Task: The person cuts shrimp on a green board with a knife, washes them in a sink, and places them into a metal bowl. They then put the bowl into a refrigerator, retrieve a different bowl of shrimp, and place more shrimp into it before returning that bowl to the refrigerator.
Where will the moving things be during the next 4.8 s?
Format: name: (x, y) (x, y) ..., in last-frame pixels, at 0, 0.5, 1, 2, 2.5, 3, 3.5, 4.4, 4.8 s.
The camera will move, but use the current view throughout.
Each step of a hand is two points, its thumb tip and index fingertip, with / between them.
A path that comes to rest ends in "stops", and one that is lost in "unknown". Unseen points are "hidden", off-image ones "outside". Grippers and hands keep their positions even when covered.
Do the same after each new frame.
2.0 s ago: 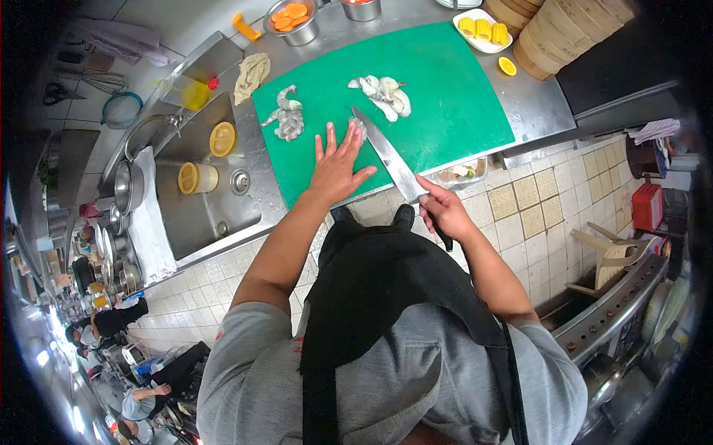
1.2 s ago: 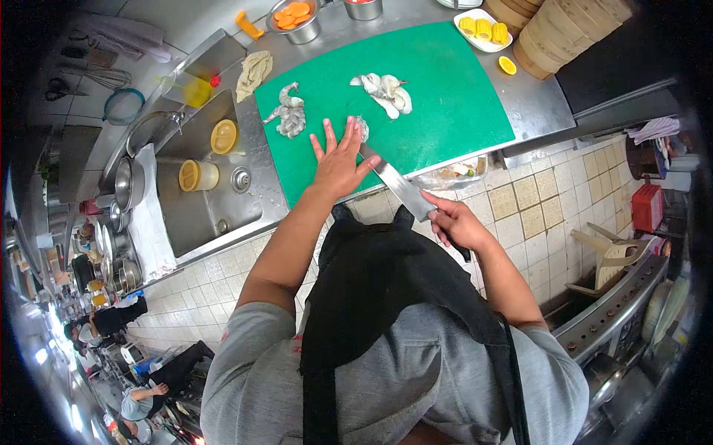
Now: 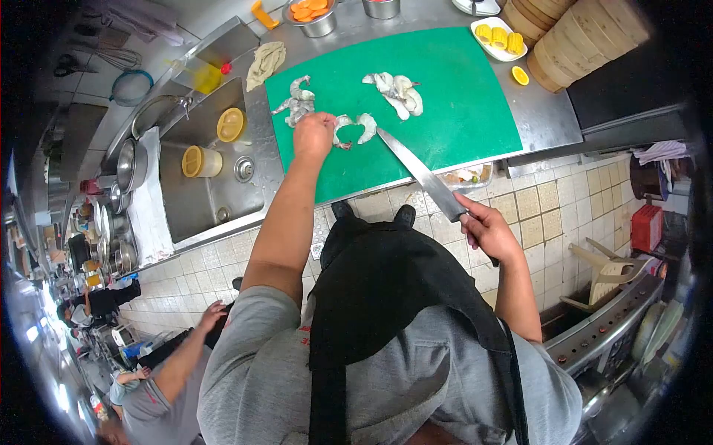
chef's knife with black handle: (435, 189) (399, 172) (398, 173) (388, 179) (424, 148) (420, 175) (409, 176) (396, 165) (388, 159)
raw peeled shrimp: (352, 128) (350, 128) (350, 128) (348, 126) (384, 95) hidden hidden hidden hidden
raw peeled shrimp: hidden hidden hidden hidden (308, 115) (355, 127) hidden hidden (357, 126)
left hand: (335, 121)/(331, 119) (325, 123)/(325, 124) (327, 126)/(326, 129) (264, 165)/(256, 159) (313, 123)/(306, 108) (358, 146)/(346, 129) unknown
right hand: (462, 220)/(454, 196) (429, 198)/(419, 174) (428, 200)/(418, 177) (420, 207)/(407, 184) (449, 188)/(446, 163) (441, 203)/(436, 178) (432, 202)/(425, 180) (417, 187)/(409, 166) (409, 181)/(402, 161)

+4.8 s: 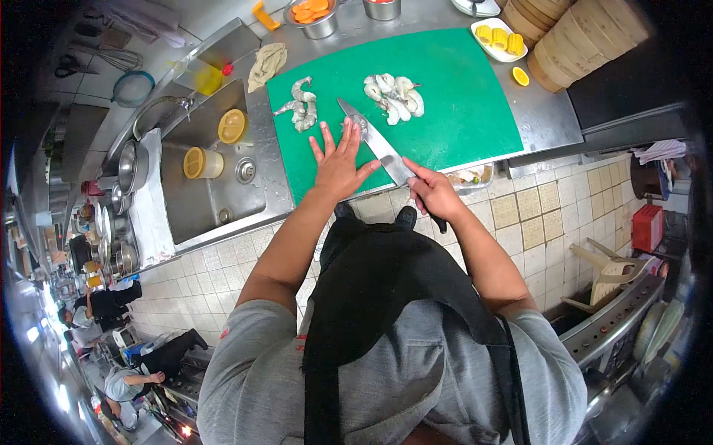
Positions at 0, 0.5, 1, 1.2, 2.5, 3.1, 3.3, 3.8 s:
chef's knife with black handle: (390, 160) (404, 189) (415, 217) (431, 208) (417, 189) (401, 190) (379, 197) (379, 202)
raw peeled shrimp: (359, 127) (359, 130) (357, 126) (353, 129) (350, 133) (335, 135) (335, 135) (330, 132)
left hand: (379, 165)/(354, 125) (381, 158)/(354, 123) (361, 130)/(350, 119) (339, 133)/(333, 130) (335, 122)/(336, 123) (241, 201)/(238, 200) (245, 192)/(244, 191) (323, 157)/(327, 142)
right hand: (410, 182)/(404, 162) (427, 212)/(418, 191) (446, 237)/(433, 216) (457, 234)/(448, 212) (445, 218)/(437, 194) (433, 226)/(426, 201) (412, 230)/(402, 206) (398, 246)/(399, 224)

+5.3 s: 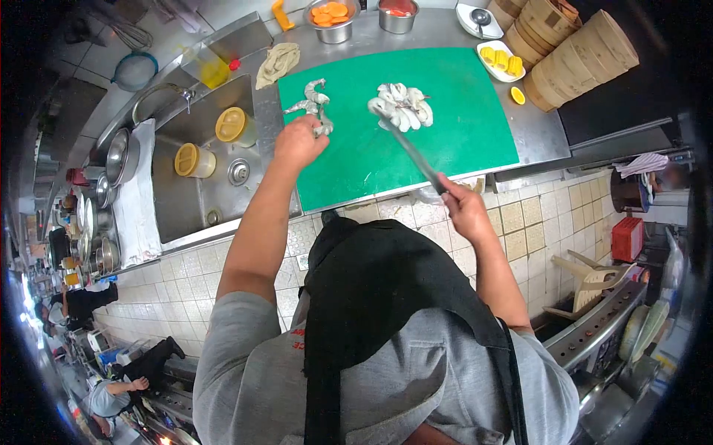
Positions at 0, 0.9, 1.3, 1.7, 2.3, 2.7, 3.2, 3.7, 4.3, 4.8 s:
chef's knife with black handle: (421, 165) (409, 186) (401, 185) (393, 185) (384, 178) (387, 189) (415, 215) (435, 202) (431, 200) (427, 198)
raw peeled shrimp: (323, 126) (344, 145) hidden hidden hidden (345, 140) (343, 139) stops
left hand: (323, 138)/(315, 124) (346, 162)/(327, 152) unknown
right hand: (443, 199)/(438, 178) (433, 211)/(425, 191) unknown

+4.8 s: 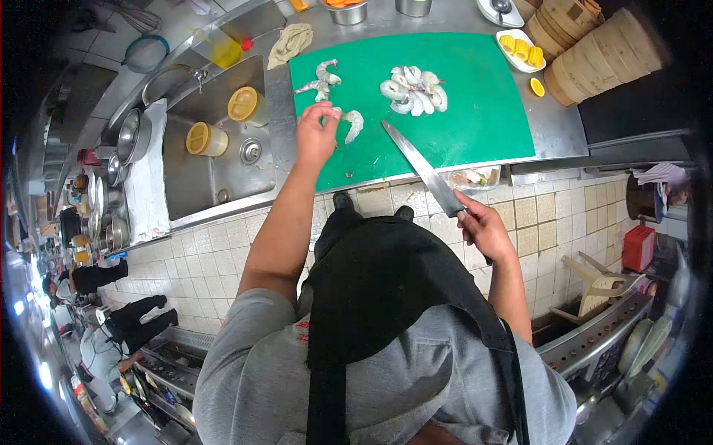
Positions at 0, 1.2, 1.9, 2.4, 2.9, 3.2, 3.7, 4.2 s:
chef's knife with black handle: (437, 186) (412, 180) (424, 143) (418, 164) (406, 174) (405, 174) (383, 153) (392, 181)
raw peeled shrimp: (349, 123) (343, 123) (393, 92) hidden hidden hidden hidden hidden
raw peeled shrimp: hidden (318, 88) (321, 91) (352, 123) stops
left hand: (336, 116)/(334, 114) (306, 94)/(305, 96) (316, 90)/(311, 79) (351, 133)/(344, 120) (366, 157)/(352, 121) unknown
right hand: (459, 216)/(454, 194) (441, 215)/(434, 190) (440, 181)/(440, 157) (437, 194)/(436, 171) (430, 200)/(423, 179) (427, 199)/(421, 179) (402, 175)/(397, 155) (414, 199)/(406, 178)

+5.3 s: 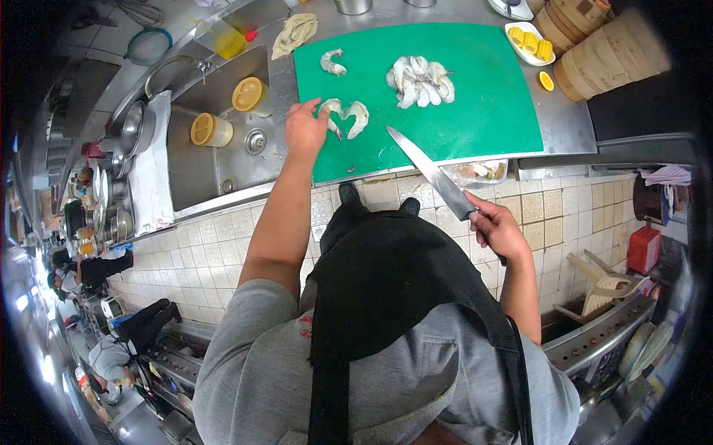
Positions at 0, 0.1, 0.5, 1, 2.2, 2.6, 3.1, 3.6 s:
chef's knife with black handle: (446, 189) (445, 186) (444, 179) (446, 176) hidden (447, 169) stops
left hand: (324, 110)/(317, 105) (327, 110)/(321, 103) (328, 113)/(325, 110) (293, 92)/(295, 92) (221, 87)/(231, 76) (314, 112)/(313, 96) (323, 100)/(325, 113) (306, 115)/(305, 115)

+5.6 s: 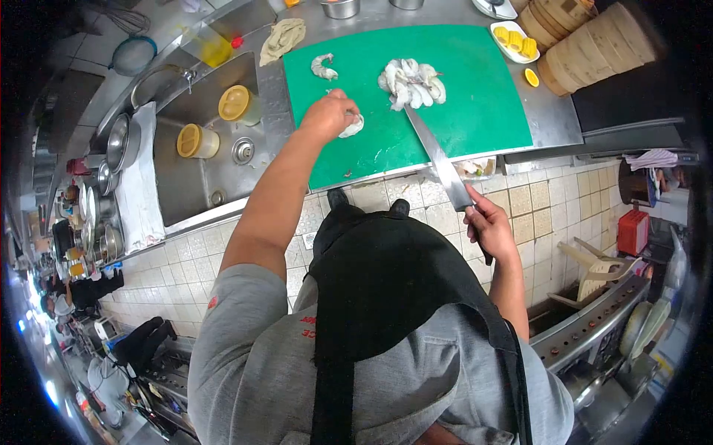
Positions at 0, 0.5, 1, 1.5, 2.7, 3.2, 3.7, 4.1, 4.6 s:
chef's knife with black handle: hidden (451, 186) (425, 178) (470, 125) (286, 71) stops
raw peeled shrimp: (351, 123) (351, 119) (345, 115) (345, 115) (358, 114) (369, 118) (359, 115) (334, 116) (194, 112)
curved metal faucet: (163, 68) (163, 68) (163, 68) (163, 68) (152, 77) (172, 76) (177, 77) (185, 78) (185, 78)
left hand: (354, 121)/(355, 114) (347, 109)/(346, 108) (318, 94)/(321, 95) (217, 166)/(215, 167) (199, 80)/(196, 88) (192, 76)/(198, 80) (198, 79)/(204, 79) (190, 110)/(193, 110) (168, 113)/(176, 109)

